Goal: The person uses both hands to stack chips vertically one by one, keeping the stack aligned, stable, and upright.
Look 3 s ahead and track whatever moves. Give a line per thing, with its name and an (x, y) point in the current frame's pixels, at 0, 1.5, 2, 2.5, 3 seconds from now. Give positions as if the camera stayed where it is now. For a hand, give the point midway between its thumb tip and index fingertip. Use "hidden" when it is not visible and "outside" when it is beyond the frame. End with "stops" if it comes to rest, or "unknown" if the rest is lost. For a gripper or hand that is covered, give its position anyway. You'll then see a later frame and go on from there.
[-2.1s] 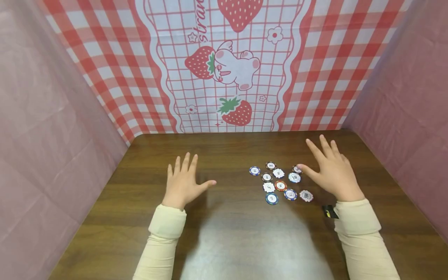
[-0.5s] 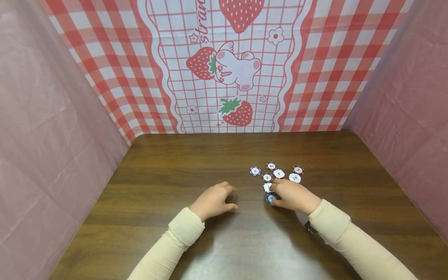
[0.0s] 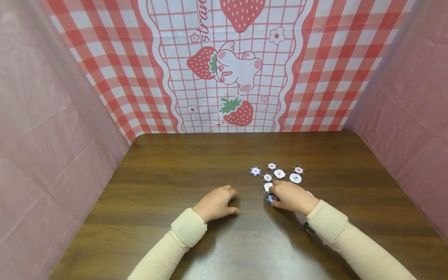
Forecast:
light blue-rimmed poker chip: (271, 199) (249, 206) (245, 209) stops
right hand: (276, 199) (253, 207) (250, 210) stops

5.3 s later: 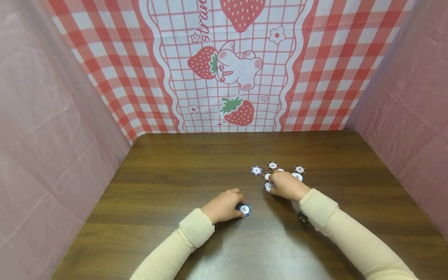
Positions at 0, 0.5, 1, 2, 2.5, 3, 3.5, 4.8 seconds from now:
white poker chip marked 5: (270, 187) (269, 187) (261, 192) (248, 207) (246, 208) stops
right hand: (276, 188) (275, 189) (265, 193) (253, 208) (251, 209) (250, 209) (250, 208) (261, 173)

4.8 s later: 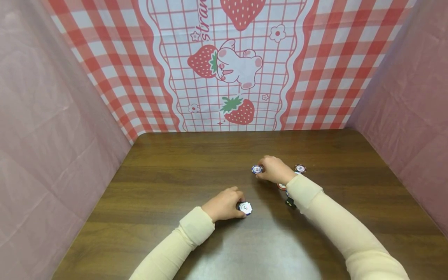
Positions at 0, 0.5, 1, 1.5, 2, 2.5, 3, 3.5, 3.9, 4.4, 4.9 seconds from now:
dark blue-rimmed poker chip: (257, 169) (256, 169) (256, 169) (256, 169) (257, 172) (256, 178) (250, 193) (248, 203) (247, 205) stops
right hand: (262, 172) (263, 174) (263, 173) (263, 173) (264, 174) (261, 178) (256, 193) (254, 203) (252, 206) stops

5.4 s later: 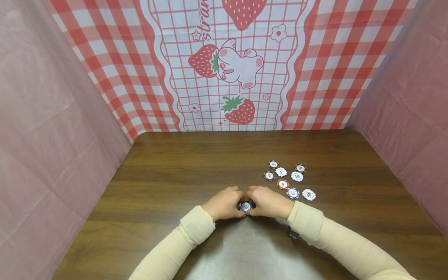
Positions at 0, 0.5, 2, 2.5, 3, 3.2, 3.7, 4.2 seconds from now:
dark brown-rimmed poker chip: (270, 176) (270, 176) (268, 176) (268, 176) (267, 177) (265, 178) (258, 184) (250, 196)
right hand: (251, 208) (253, 198) (273, 179) (274, 178) (273, 179) (270, 180) (263, 185) (255, 196)

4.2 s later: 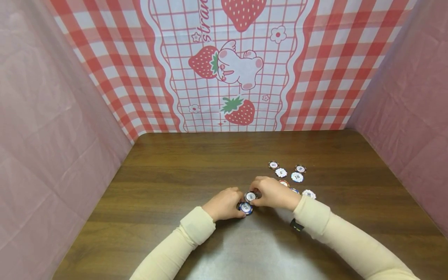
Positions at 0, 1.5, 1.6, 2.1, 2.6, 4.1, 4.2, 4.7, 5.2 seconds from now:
dark brown-rimmed poker chip: (250, 197) (246, 206) stops
right hand: (255, 197) (251, 209) (251, 209) (250, 209) (250, 209) (306, 179) (309, 180) (315, 188) (315, 194)

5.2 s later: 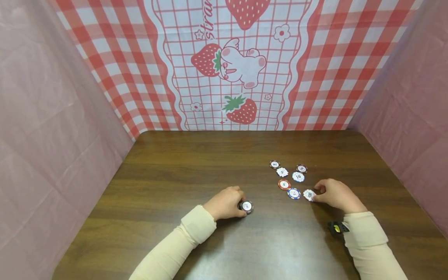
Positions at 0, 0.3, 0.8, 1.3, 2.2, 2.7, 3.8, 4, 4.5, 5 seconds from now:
white poker chip marked 500: (309, 195) (310, 195) (309, 193) (310, 193) (286, 183) (263, 187) (249, 202) stops
right hand: (317, 194) (315, 196) (311, 196) (312, 195) (290, 184) (267, 188) (253, 203) (253, 204) stops

